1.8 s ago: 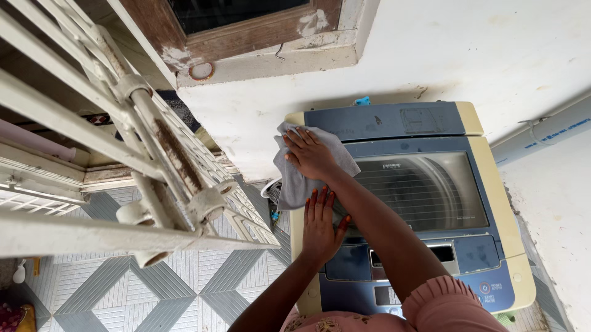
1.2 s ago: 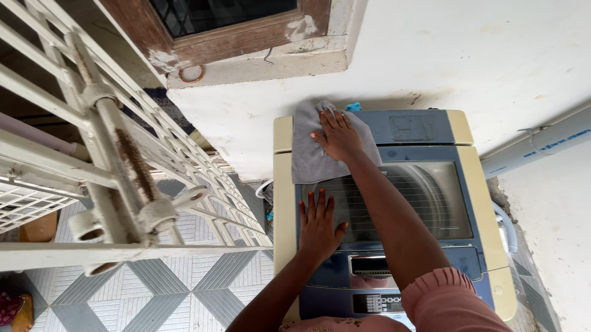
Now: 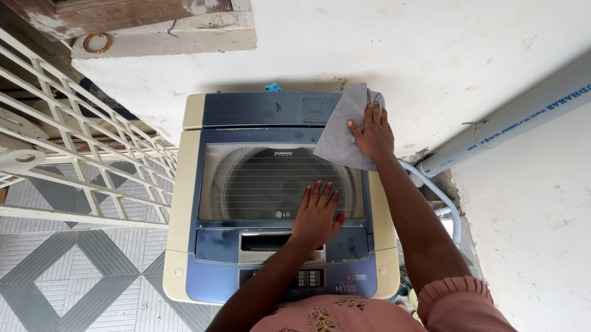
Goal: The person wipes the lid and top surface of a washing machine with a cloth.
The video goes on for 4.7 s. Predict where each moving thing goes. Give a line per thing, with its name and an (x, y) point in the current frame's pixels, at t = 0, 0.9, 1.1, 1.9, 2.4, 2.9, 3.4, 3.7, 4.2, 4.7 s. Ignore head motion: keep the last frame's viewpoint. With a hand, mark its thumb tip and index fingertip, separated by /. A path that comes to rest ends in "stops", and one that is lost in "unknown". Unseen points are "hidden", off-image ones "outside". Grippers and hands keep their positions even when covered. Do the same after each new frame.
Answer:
grey cleaning cloth: (356, 131) (368, 219) (369, 247) (298, 275) (234, 265) (210, 260) (207, 243) (213, 218) (210, 232) (209, 248)
left hand: (343, 214)/(334, 192) (342, 282)/(343, 243) (332, 292)/(336, 255) (271, 298)/(273, 271) (203, 301)/(199, 275) (209, 292)/(204, 260) (213, 243)/(200, 212) (215, 208)/(203, 182) (214, 254)/(201, 222) (205, 273)/(199, 246)
right hand: (350, 122)/(371, 105) (366, 225)/(381, 205) (363, 252)/(380, 233) (282, 288)/(300, 263) (215, 286)/(228, 255) (210, 291)/(212, 265) (205, 253)/(207, 222) (210, 218)/(212, 189) (205, 265)/(207, 231) (204, 278)/(205, 253)

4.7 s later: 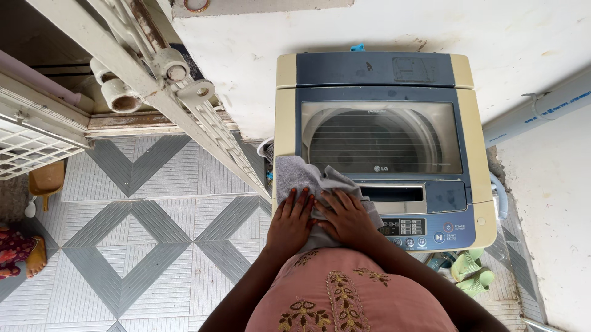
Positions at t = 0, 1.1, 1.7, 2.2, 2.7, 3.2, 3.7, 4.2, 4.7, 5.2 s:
grey cleaning cloth: (320, 197) (318, 202) (311, 188) (307, 154) (305, 211) (309, 179) (312, 119) (318, 87) (339, 94) (412, 100)
left hand: (316, 220)/(310, 196) (302, 227)/(307, 205) (304, 209)/(304, 189) (297, 169)/(298, 153) (294, 239)/(300, 220) (305, 202)/(306, 182) (308, 133)/(309, 116) (313, 97)/(312, 81) (335, 100)/(332, 86) (407, 106)/(407, 90)
right hand: (318, 224)/(317, 202) (319, 233)/(315, 222) (318, 217)/(312, 205) (313, 173)/(307, 160) (321, 241)/(312, 230) (319, 210)/(314, 189) (320, 141)/(318, 122) (324, 99)/(326, 83) (348, 106)/(346, 86) (421, 109)/(421, 90)

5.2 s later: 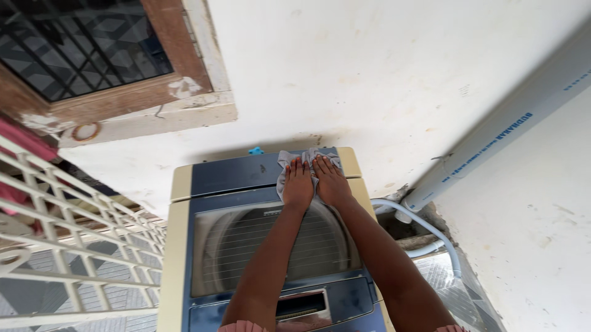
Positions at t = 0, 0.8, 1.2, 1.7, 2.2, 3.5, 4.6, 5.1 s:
grey cleaning cloth: (310, 170) (327, 171) (336, 196) (343, 228) (335, 199) (338, 290) (325, 301) (326, 299)
left hand: (308, 176)/(305, 161) (331, 185)/(330, 171) (341, 213)/(342, 196) (350, 255)/(351, 235) (340, 219)/(341, 199) (320, 308)/(332, 296) (308, 310)/(321, 306) (310, 310)/(322, 304)
right hand: (318, 178)/(315, 160) (342, 187)/(337, 171) (354, 218)/(347, 199) (360, 258)/(358, 235) (347, 218)/(349, 197) (324, 321)/(341, 301) (311, 327)/(327, 314) (313, 327)/(328, 313)

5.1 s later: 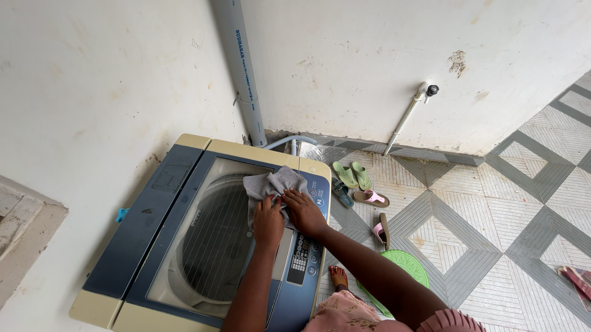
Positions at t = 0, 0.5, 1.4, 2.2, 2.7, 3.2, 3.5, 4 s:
grey cleaning cloth: (275, 193) (282, 210) (299, 183) (298, 203) (287, 252) (278, 266) (282, 236) (283, 232)
left hand: (278, 208)/(278, 199) (282, 233)/(284, 224) (300, 195)/(300, 182) (301, 220)/(298, 204) (291, 275)/(289, 255) (287, 288)/(285, 268) (285, 258)/(283, 238) (289, 255)/(282, 237)
right hand: (289, 210)/(284, 195) (294, 231)/(291, 219) (307, 192)/(305, 176) (309, 218)/(304, 201) (301, 273)/(293, 251) (290, 288)/(286, 260) (290, 253)/(285, 229) (293, 251)/(286, 227)

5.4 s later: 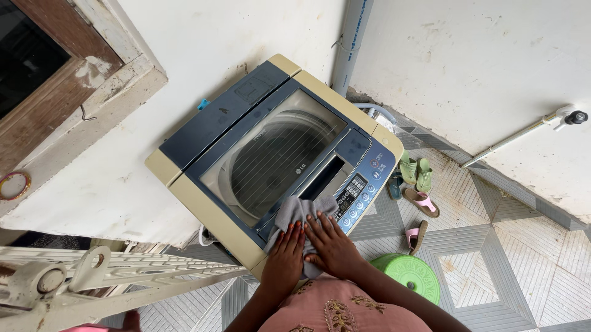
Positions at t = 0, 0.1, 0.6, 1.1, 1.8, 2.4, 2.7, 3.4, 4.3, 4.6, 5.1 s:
grey cleaning cloth: (303, 225) (301, 225) (331, 174) (351, 141) (347, 158) (327, 119) (306, 103) (279, 91) (233, 108) (197, 147) (198, 165)
left hand: (303, 253)/(301, 231) (302, 255)/(300, 232) (329, 192)/(327, 175) (348, 152)/(346, 135) (345, 181)/(349, 161) (331, 133)/(326, 118) (306, 112)/(303, 99) (283, 100)/(271, 86) (222, 121)/(208, 113) (190, 163)/(170, 159) (207, 185)/(179, 188)
right hand: (305, 256)/(306, 224) (304, 259)/(304, 226) (330, 191)/(338, 164) (352, 150)/(363, 131) (346, 185)/(352, 163) (333, 136)/(333, 117) (310, 111)/(305, 94) (280, 98)/(272, 80) (219, 111)/(213, 100) (182, 156)/(173, 146) (196, 181)/(183, 161)

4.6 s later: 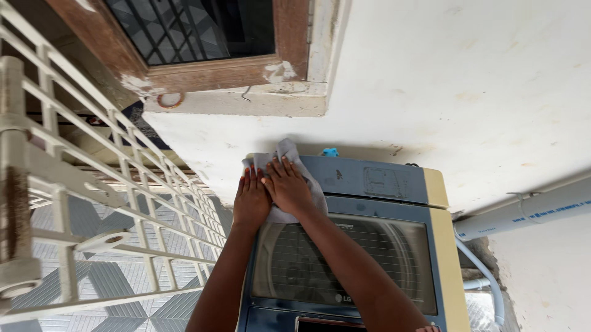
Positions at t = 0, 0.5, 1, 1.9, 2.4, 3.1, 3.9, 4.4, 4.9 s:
grey cleaning cloth: (284, 183) (267, 200) (259, 259) (323, 294) outside outside outside outside outside
left hand: (266, 188)/(259, 170) (257, 220)/(238, 201) (249, 301)/(226, 274) (309, 326)/(301, 289) outside/(411, 310) outside outside outside outside
right hand: (266, 180)/(271, 164) (250, 212)/(262, 185) (240, 293)/(249, 251) (314, 327)/(319, 301) outside/(425, 331) outside outside outside outside

